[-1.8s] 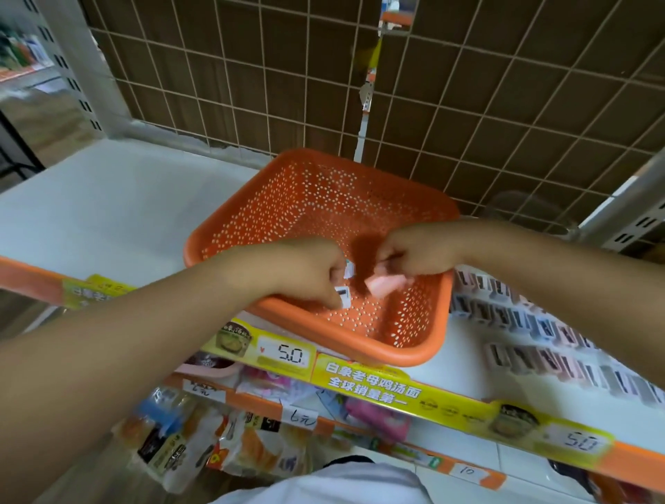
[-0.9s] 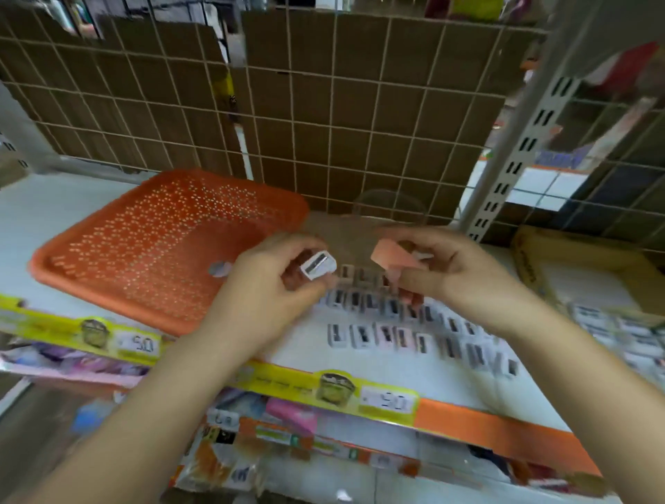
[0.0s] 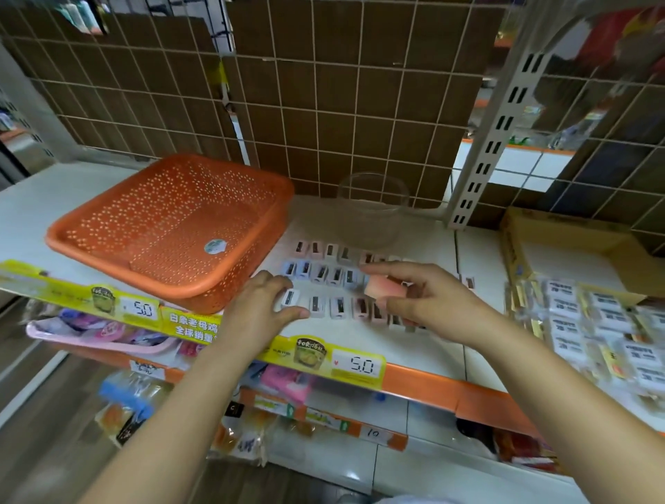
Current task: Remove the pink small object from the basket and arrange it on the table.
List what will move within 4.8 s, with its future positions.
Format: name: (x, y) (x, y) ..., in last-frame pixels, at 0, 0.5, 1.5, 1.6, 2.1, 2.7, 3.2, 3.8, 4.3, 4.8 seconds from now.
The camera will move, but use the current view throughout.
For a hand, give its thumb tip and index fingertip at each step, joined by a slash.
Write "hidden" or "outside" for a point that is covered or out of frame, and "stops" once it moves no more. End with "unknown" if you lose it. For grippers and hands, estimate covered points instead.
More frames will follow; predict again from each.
orange plastic basket: (175, 231) (175, 231) (175, 231) (175, 231) (175, 231) (175, 231) (175, 231) (175, 231) (189, 231) (169, 227)
pink eraser: (383, 288) (392, 294) outside outside outside outside hidden hidden hidden hidden
left hand: (310, 307)/(291, 280) (326, 319)/(306, 283) outside outside outside outside outside (426, 374)/(391, 338) (206, 296)/(198, 277) (123, 284)/(122, 264)
right hand: (374, 300)/(355, 259) (381, 312)/(378, 282) outside outside outside outside outside (545, 347)/(518, 320) (332, 267)/(317, 253) (233, 233)/(221, 227)

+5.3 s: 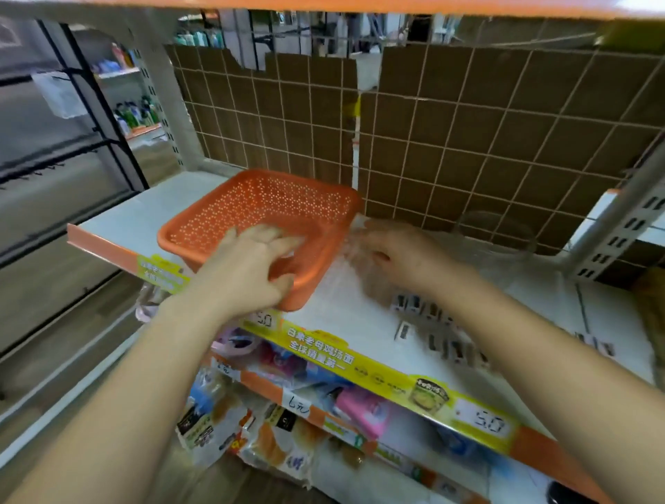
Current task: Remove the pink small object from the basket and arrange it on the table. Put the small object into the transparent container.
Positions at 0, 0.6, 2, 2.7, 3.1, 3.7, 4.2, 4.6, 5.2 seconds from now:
orange plastic basket: (262, 231) (289, 236) stops
pink pencil sharpener: hidden (413, 279) (484, 227) hidden hidden hidden hidden hidden hidden
pink pencil sharpener: hidden (610, 349) (545, 240) hidden hidden hidden hidden hidden hidden
pink pencil sharpener: (431, 285) (431, 285) (431, 285) (431, 285) (428, 283) (441, 268) (494, 246) (482, 232) hidden
white pencil sharpener: hidden (593, 344) (593, 344) (593, 344) (589, 341) (592, 315) (558, 266) (543, 243) hidden
left hand: (297, 271)/(305, 228) (415, 286)/(421, 265) (487, 237)/(493, 213) (441, 281)/(443, 259) (435, 287)/(435, 259) (450, 275)/(448, 258) (499, 256)/(504, 229) (491, 243)/(493, 222) (445, 297)/(445, 275)
right hand: (367, 250)/(346, 236) (616, 337)/(596, 326) (536, 250)/(534, 228) (575, 316)/(566, 295) (584, 350)/(577, 321) (579, 322)/(583, 294) (547, 275)/(550, 245) (519, 242)/(516, 237) (566, 337)/(560, 313)

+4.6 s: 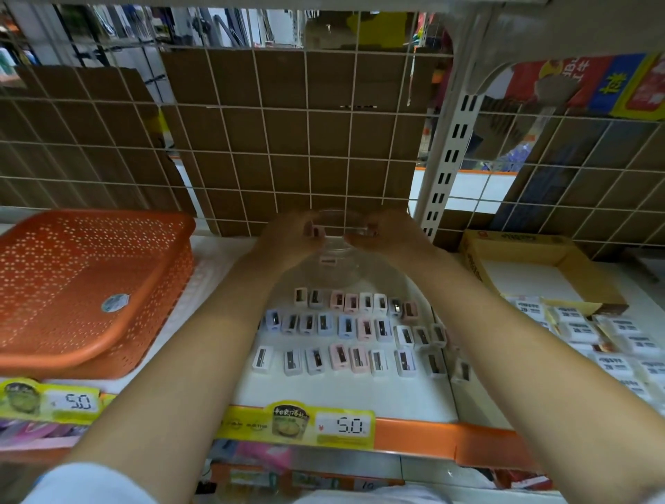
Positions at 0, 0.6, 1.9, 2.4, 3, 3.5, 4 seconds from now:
white pencil sharpener: (300, 296) (300, 295) (321, 232) hidden hidden hidden hidden
pink pencil sharpener: (410, 310) (409, 309) (366, 234) hidden hidden hidden hidden
pale blue pencil sharpener: (316, 298) (316, 298) (316, 298) (316, 298) (318, 297) (324, 278) (326, 252)
pale blue pencil sharpener: (395, 308) (395, 308) (395, 308) (395, 308) (395, 305) (386, 286) (363, 259)
left hand: (327, 240)/(326, 219) (300, 304)/(300, 281) (324, 246)/(322, 219) (321, 248)/(320, 227) (323, 303)/(323, 286) (335, 291)/(331, 268) (331, 261)/(330, 235)
right hand: (345, 234)/(346, 230) (407, 310)/(401, 289) (355, 244)/(357, 226) (363, 241)/(365, 231) (389, 314)/(387, 283) (378, 296)/(374, 264) (356, 272)/(352, 240)

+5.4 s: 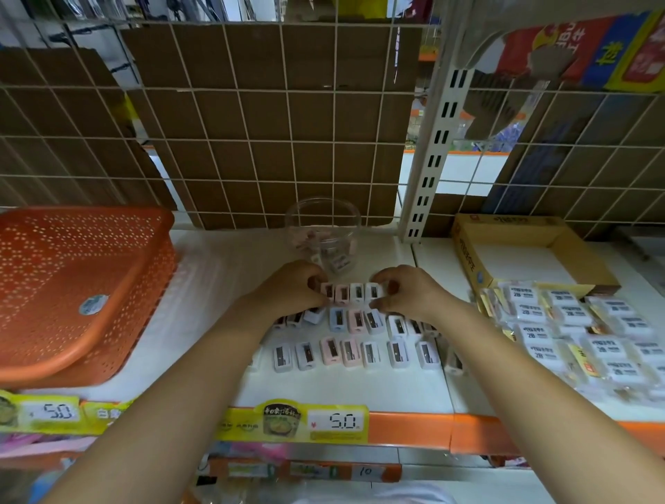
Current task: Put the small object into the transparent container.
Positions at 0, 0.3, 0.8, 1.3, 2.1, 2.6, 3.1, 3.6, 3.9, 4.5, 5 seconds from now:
pink pencil sharpener: (326, 291) (325, 266) (316, 244) hidden hidden hidden hidden hidden hidden hidden hidden
white pencil sharpener: (372, 292) (373, 270) (352, 252) hidden hidden hidden hidden hidden hidden hidden hidden
pink pencil sharpener: (342, 293) (342, 293) (342, 293) (342, 293) (343, 292) (339, 284) (330, 272) hidden hidden hidden hidden
white pencil sharpener: (356, 292) (356, 292) (356, 292) (356, 292) (359, 292) (360, 285) (365, 272) (341, 221) hidden hidden hidden
blue pencil sharpener: (244, 320) (244, 320) (244, 320) (244, 320) (244, 320) (244, 320) (244, 320) (244, 320) (244, 320) (243, 318) (252, 289)
pink pencil sharpener: (447, 326) (447, 326) (447, 326) (447, 326) (447, 326) (447, 326) (447, 326) (447, 326) (447, 326) (447, 325) (427, 299)
left hand: (333, 297)/(331, 281) (331, 275)/(330, 254) (324, 258)/(317, 235) (318, 232)/(317, 198) (348, 297)/(339, 290) (342, 293)/(340, 273) (331, 285)/(326, 261) (317, 225)/(314, 203) (280, 252)/(280, 233) (241, 330)/(244, 290) (259, 299)/(256, 273)
right hand: (369, 304)/(367, 284) (367, 283)/(364, 256) (345, 272)/(345, 242) (332, 232)/(331, 202) (353, 304)/(352, 287) (353, 297)/(353, 275) (362, 292)/(358, 257) (340, 221)/(338, 209) (380, 244)/(371, 232) (452, 331)/(444, 327) (428, 313)/(418, 287)

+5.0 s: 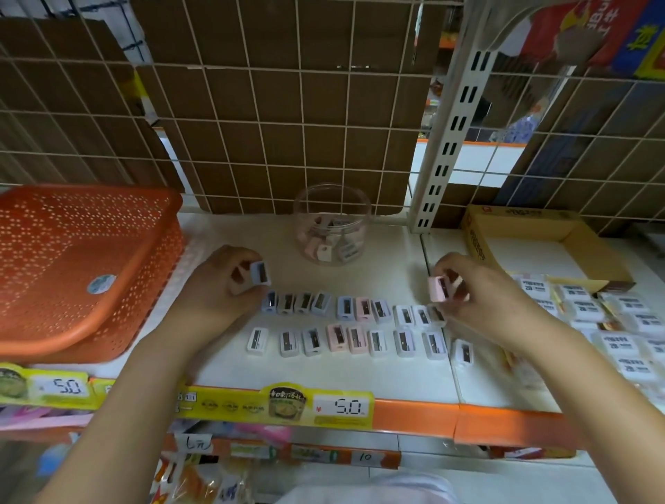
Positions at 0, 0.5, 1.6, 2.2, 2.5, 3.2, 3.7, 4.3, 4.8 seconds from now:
blue pencil sharpener: (260, 273) (328, 246) hidden hidden hidden hidden hidden hidden hidden
pink pencil sharpener: (437, 289) (383, 253) hidden hidden hidden hidden hidden hidden hidden
blue pencil sharpener: (270, 301) hidden (271, 300) (269, 288) (315, 273) (321, 199) hidden hidden hidden
white pencil sharpener: (436, 315) hidden (438, 313) (436, 298) (390, 289) (352, 198) hidden hidden hidden
pale gray pencil sharpener: (287, 302) (287, 302) (287, 302) (287, 302) (287, 302) (287, 302) (287, 302) (285, 302) (326, 283)
white pencil sharpener: (421, 315) (421, 315) (421, 315) (421, 315) (421, 315) (421, 315) (421, 315) (420, 315) (383, 282)
left hand: (267, 284)/(264, 257) (334, 268)/(337, 235) (273, 310)/(274, 282) (278, 301)/(275, 278) (323, 292)/(323, 261) (331, 205)/(323, 173) (296, 311)/(295, 282) (290, 311)/(288, 288) (332, 303)/(337, 267)
right hand: (436, 304)/(427, 277) (367, 272)/(371, 239) (436, 320)/(423, 289) (433, 312)/(427, 289) (390, 311)/(380, 274) (348, 204)/(343, 191) (412, 320)/(402, 290) (411, 325)/(407, 298) (375, 305)/(371, 269)

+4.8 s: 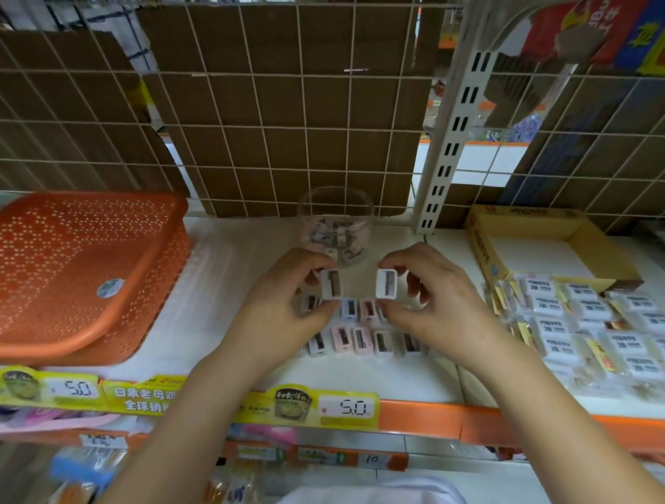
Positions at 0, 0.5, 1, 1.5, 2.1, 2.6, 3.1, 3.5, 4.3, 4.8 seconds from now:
pale gray pencil sharpener: (330, 284) (332, 198) hidden hidden hidden hidden hidden hidden hidden hidden
white pencil sharpener: (387, 283) (362, 199) hidden hidden hidden hidden hidden hidden hidden hidden
pale gray pencil sharpener: (310, 303) (310, 303) (310, 303) (310, 303) (312, 286) (335, 248) hidden hidden hidden hidden
white pencil sharpener: (407, 316) (407, 316) (407, 316) (405, 314) (403, 289) (378, 254) hidden hidden hidden hidden
pale blue pencil sharpener: (327, 304) (327, 304) (327, 304) (327, 304) (327, 304) (327, 304) (327, 304) (327, 304) (335, 273) (319, 198)
pale lilac pencil sharpener: (383, 313) (383, 313) (383, 313) (383, 313) (383, 313) (383, 313) (383, 313) (383, 313) (374, 282) (355, 200)
left hand: (336, 304)/(340, 268) (338, 210)/(336, 182) (308, 294)/(317, 268) (315, 313)/(314, 289) (314, 293)/(313, 266) (336, 263)/(337, 234) (326, 215)/(323, 189) (321, 308)/(330, 280) (339, 285)/(337, 258) (326, 209)/(320, 182)
right hand: (378, 306)/(375, 270) (356, 209)/(351, 194) (390, 300)/(382, 270) (400, 323)/(394, 297) (398, 300)/(393, 272) (371, 269)/(364, 236) (356, 212)/(349, 195) (394, 315)/(378, 283) (367, 297)/(362, 266) (350, 215)/(348, 191)

